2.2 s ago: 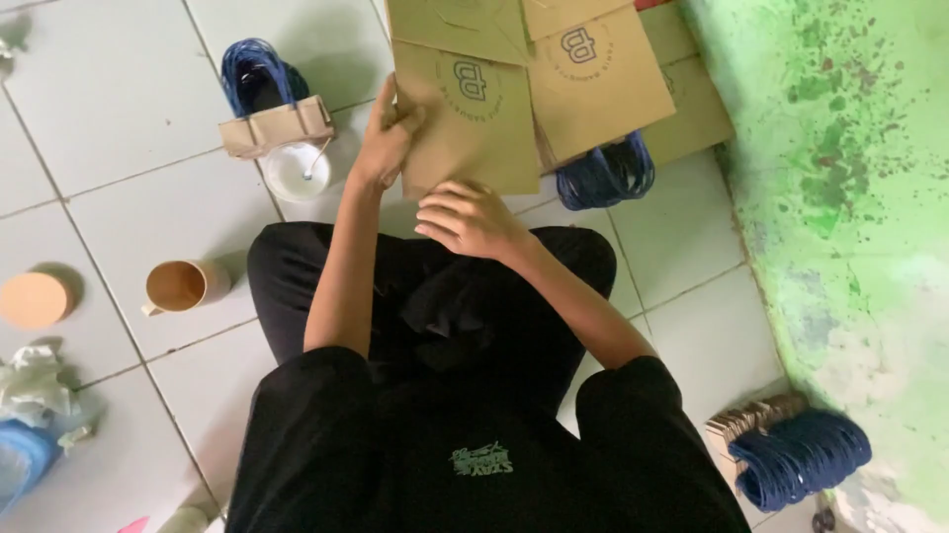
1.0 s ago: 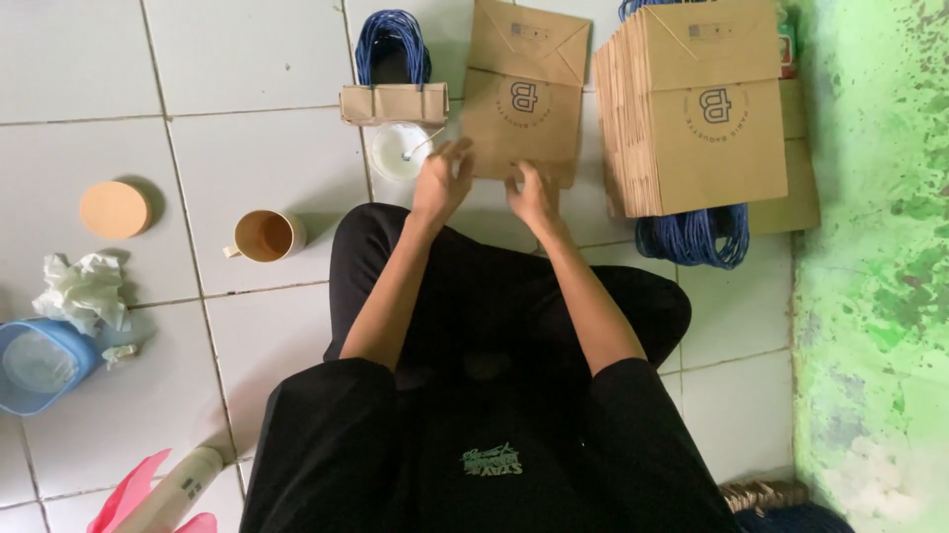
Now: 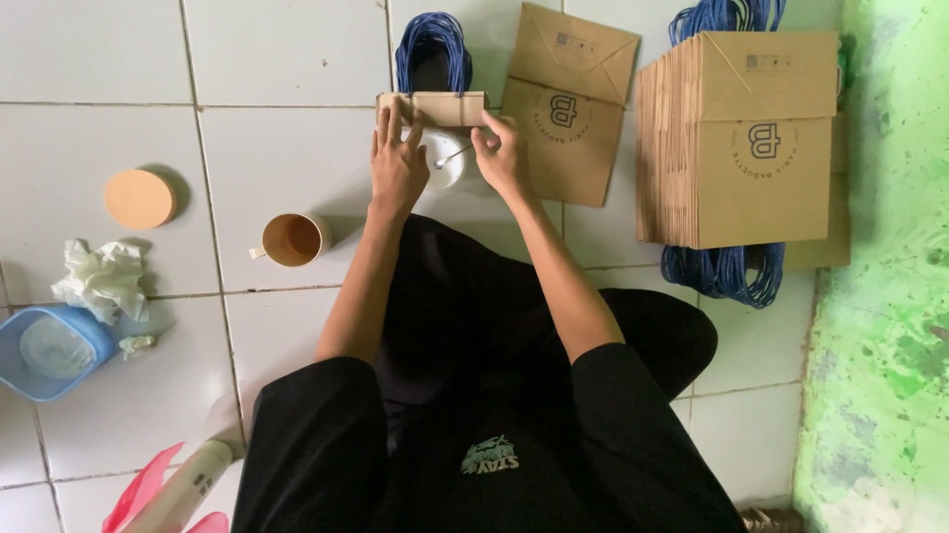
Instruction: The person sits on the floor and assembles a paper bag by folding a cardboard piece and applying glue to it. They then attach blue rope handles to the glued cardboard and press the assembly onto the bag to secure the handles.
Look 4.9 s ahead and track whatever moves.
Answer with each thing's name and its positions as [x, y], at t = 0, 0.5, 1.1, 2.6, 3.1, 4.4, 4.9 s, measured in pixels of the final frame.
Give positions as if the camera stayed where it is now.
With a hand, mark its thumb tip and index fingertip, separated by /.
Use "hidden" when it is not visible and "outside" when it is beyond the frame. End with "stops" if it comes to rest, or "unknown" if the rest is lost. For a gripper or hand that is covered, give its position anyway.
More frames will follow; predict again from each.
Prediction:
blue rope handle with cardboard strip: [434, 108] [435, 110] [534, 152] [578, 193] [581, 191] [567, 186] [574, 196]
blue rope handle with cardboard strip: hidden hidden [534, 149] [580, 189] [584, 177] [590, 179] [592, 189]
left hand: [416, 150]/[416, 109] [422, 150]/[422, 116] [495, 153]/[473, 117] [556, 196]/[541, 176] [544, 185]/[544, 169] [541, 187]/[548, 171] [551, 195]/[555, 176]
right hand: [474, 130]/[482, 111] [469, 115]/[482, 110] [576, 164]/[595, 130] [597, 204]/[630, 178] [607, 198]/[633, 186] [582, 208]/[581, 204] [549, 224]/[562, 187]

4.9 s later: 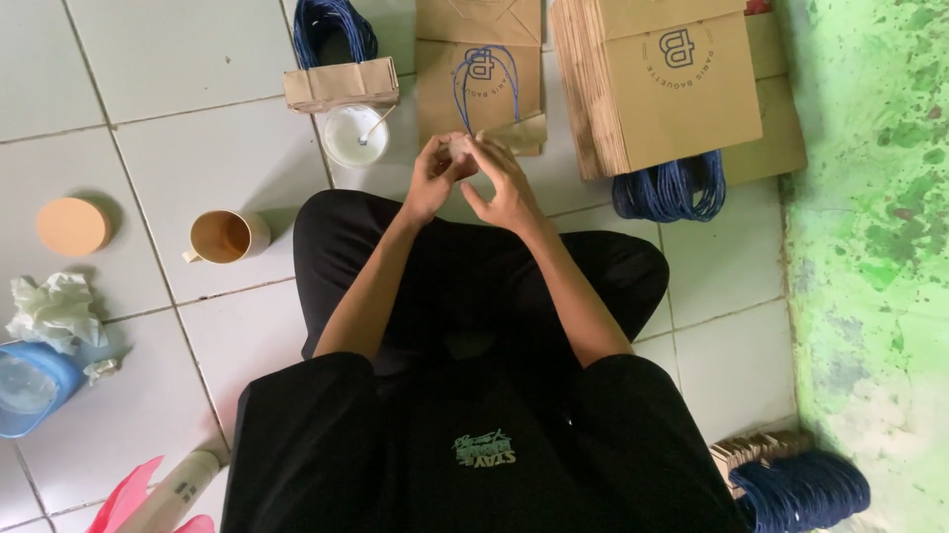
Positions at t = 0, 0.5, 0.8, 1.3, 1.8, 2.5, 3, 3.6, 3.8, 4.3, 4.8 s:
blue rope handle with cardboard strip: [483, 147] [495, 158] [498, 159] [489, 144] [477, 149] [495, 147] [488, 155] [489, 147] [488, 145] [492, 140] [499, 146]
blue rope handle with cardboard strip: [506, 138] [495, 154] [497, 156] [496, 128] [480, 147] [495, 145] [487, 153] [488, 147] [487, 144] [490, 139] [497, 144]
left hand: [465, 151]/[466, 132] [461, 152]/[468, 142] [474, 161]/[471, 144] [461, 141]/[455, 134] [466, 150]/[476, 143] [457, 147]/[462, 138] [474, 153]/[464, 130] [467, 150]/[458, 137] [470, 148]/[457, 136] [463, 145]/[447, 126] [478, 155]/[479, 137]
right hand: [463, 178]/[461, 136] [518, 166]/[524, 128] [519, 177]/[528, 129] [532, 142]/[543, 141] [470, 162]/[473, 151] [519, 158]/[530, 117] [515, 162]/[519, 132] [511, 157]/[524, 120] [508, 157]/[525, 119] [516, 149]/[535, 118] [523, 149]/[535, 121]

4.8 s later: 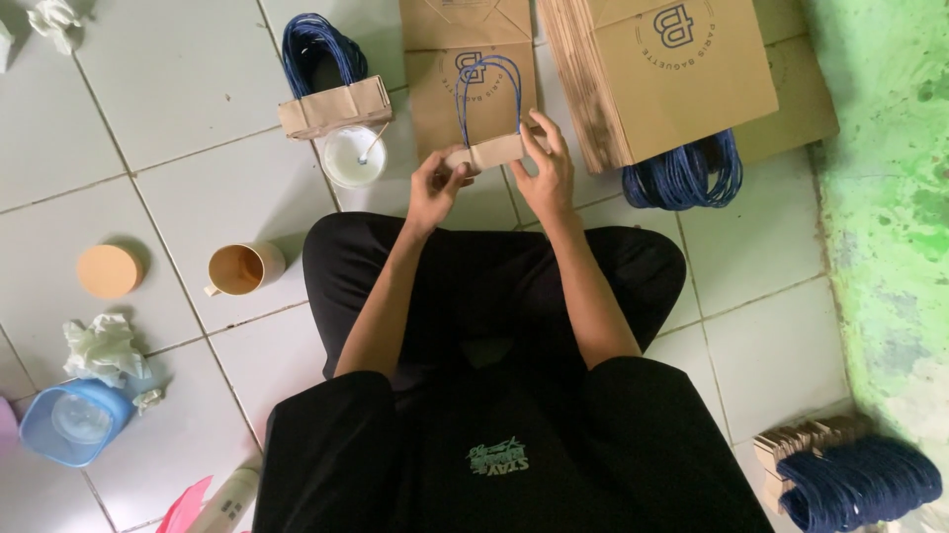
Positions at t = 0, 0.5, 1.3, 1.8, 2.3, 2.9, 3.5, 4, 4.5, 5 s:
blue rope handle with cardboard strip: [486, 152] [493, 164] [443, 171] [448, 169] [431, 156] [456, 110] [460, 109] [459, 110] [476, 137] [469, 134]
blue rope handle with cardboard strip: [486, 150] [493, 160] [445, 172] [449, 169] [432, 155] [462, 107] stops
left hand: [466, 164]/[465, 146] [455, 166]/[453, 155] [436, 148]/[456, 157] [447, 147]/[460, 159] [409, 137]/[427, 135] [443, 127]/[403, 88] [443, 144]/[416, 107] [424, 121]/[406, 102] [435, 149]/[431, 136] [425, 154]/[425, 142]
right hand: [511, 153]/[519, 124] [499, 182]/[532, 103] [526, 132]/[509, 154] [521, 132]/[534, 159] [456, 179]/[463, 159] [504, 121]/[527, 83] [489, 126]/[506, 96] [500, 113]/[508, 103] [519, 130]/[508, 119] [496, 121]/[489, 109]

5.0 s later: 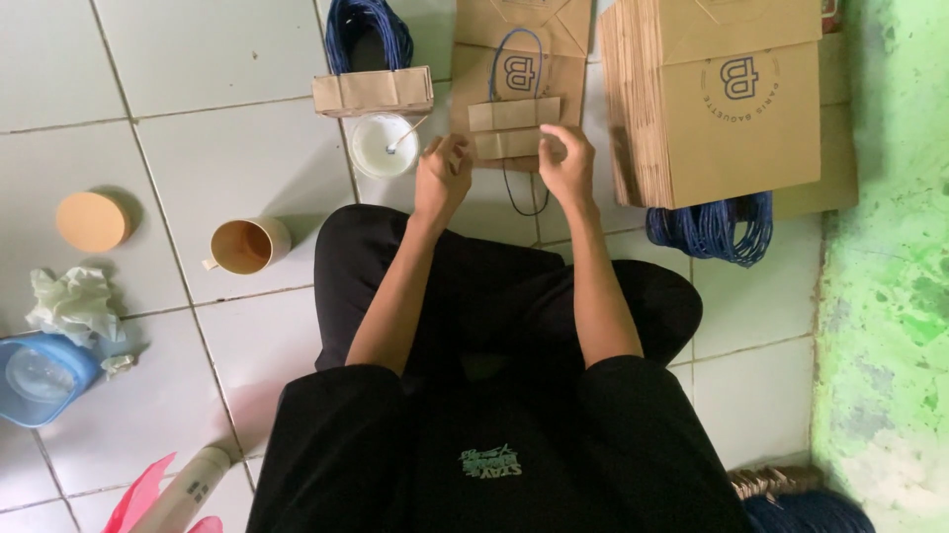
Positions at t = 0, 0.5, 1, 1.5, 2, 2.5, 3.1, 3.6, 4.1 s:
thin glue applicator stick: [408, 133] [408, 133] [403, 141] [401, 139] [394, 139] [402, 127] [544, 109] stops
left hand: [464, 157]/[465, 145] [340, 155]/[331, 150] [367, 164]/[361, 157] [362, 167]/[358, 162] [363, 169]/[360, 165] [358, 165]/[354, 160] [459, 154]/[460, 143] [488, 158]/[489, 126] [486, 158]/[481, 130]
right hand: [544, 137]/[539, 123] [419, 126]/[428, 111] [398, 135]/[400, 131] [396, 137]/[392, 131] [389, 131]/[388, 127] [414, 111]/[418, 105] [568, 99]/[571, 104] [555, 92]/[559, 94] [559, 96]/[565, 98]

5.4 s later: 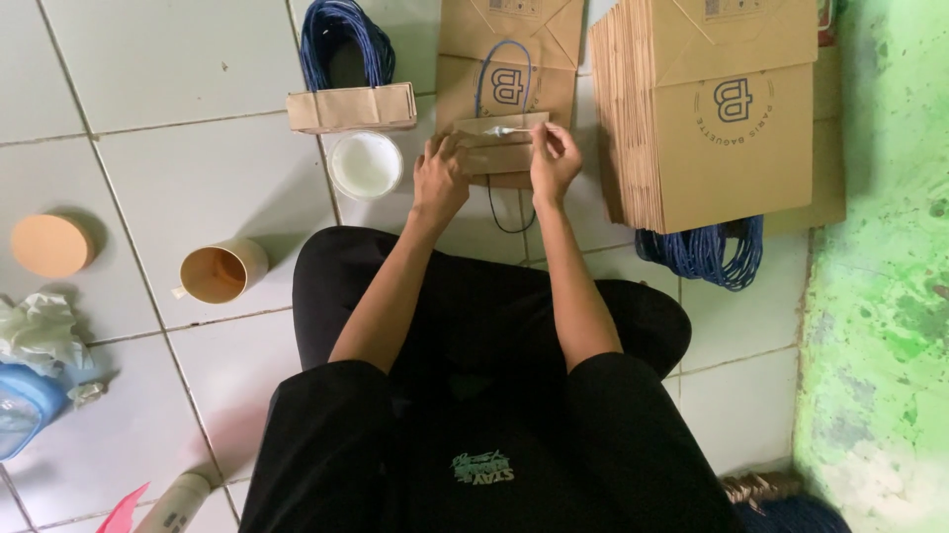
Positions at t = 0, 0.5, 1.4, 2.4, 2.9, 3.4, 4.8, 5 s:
thin glue applicator stick: [515, 130] [519, 156] [543, 150] [518, 156] [500, 159] [508, 161] [555, 159] [546, 156]
left hand: [467, 178]/[463, 155] [469, 175]/[466, 158] [459, 161]/[461, 161] [460, 167]/[459, 161] stops
right hand: [538, 124]/[546, 123] [536, 149]/[542, 145] [558, 150]/[560, 145] [533, 153]/[533, 148] [509, 156]/[510, 153] [521, 158]/[523, 154] [571, 157]/[566, 155] [559, 153]/[555, 152]

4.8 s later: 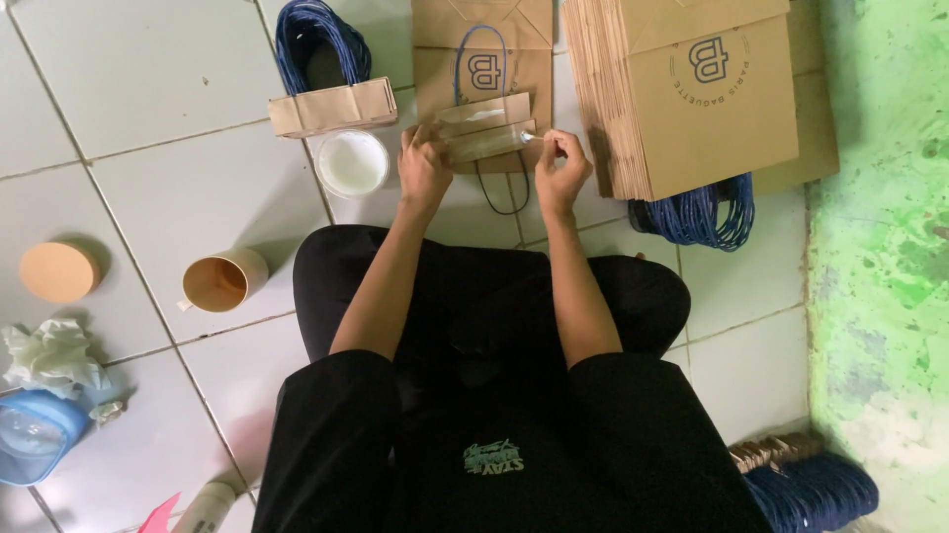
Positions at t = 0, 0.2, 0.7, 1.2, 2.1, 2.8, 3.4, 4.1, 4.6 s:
thin glue applicator stick: [537, 138] [528, 135] [505, 143] [508, 115] [462, 120] [477, 117] [519, 99] [351, 167] [349, 172]
left hand: [448, 159]/[448, 153] [450, 160]/[447, 154] [447, 157]/[447, 152] [447, 156]/[444, 150] [441, 161]/[441, 135] [445, 164]/[451, 140] [443, 154]/[443, 125] [326, 198]/[313, 191] [328, 200]/[310, 191]
right hand: [553, 134]/[548, 132] [541, 131]/[536, 131] [518, 137]/[514, 137] [526, 112]/[525, 107] [472, 117]/[467, 114] [492, 113]/[493, 110] [543, 99]/[547, 94] [350, 163]/[347, 159] [352, 165]/[349, 161]

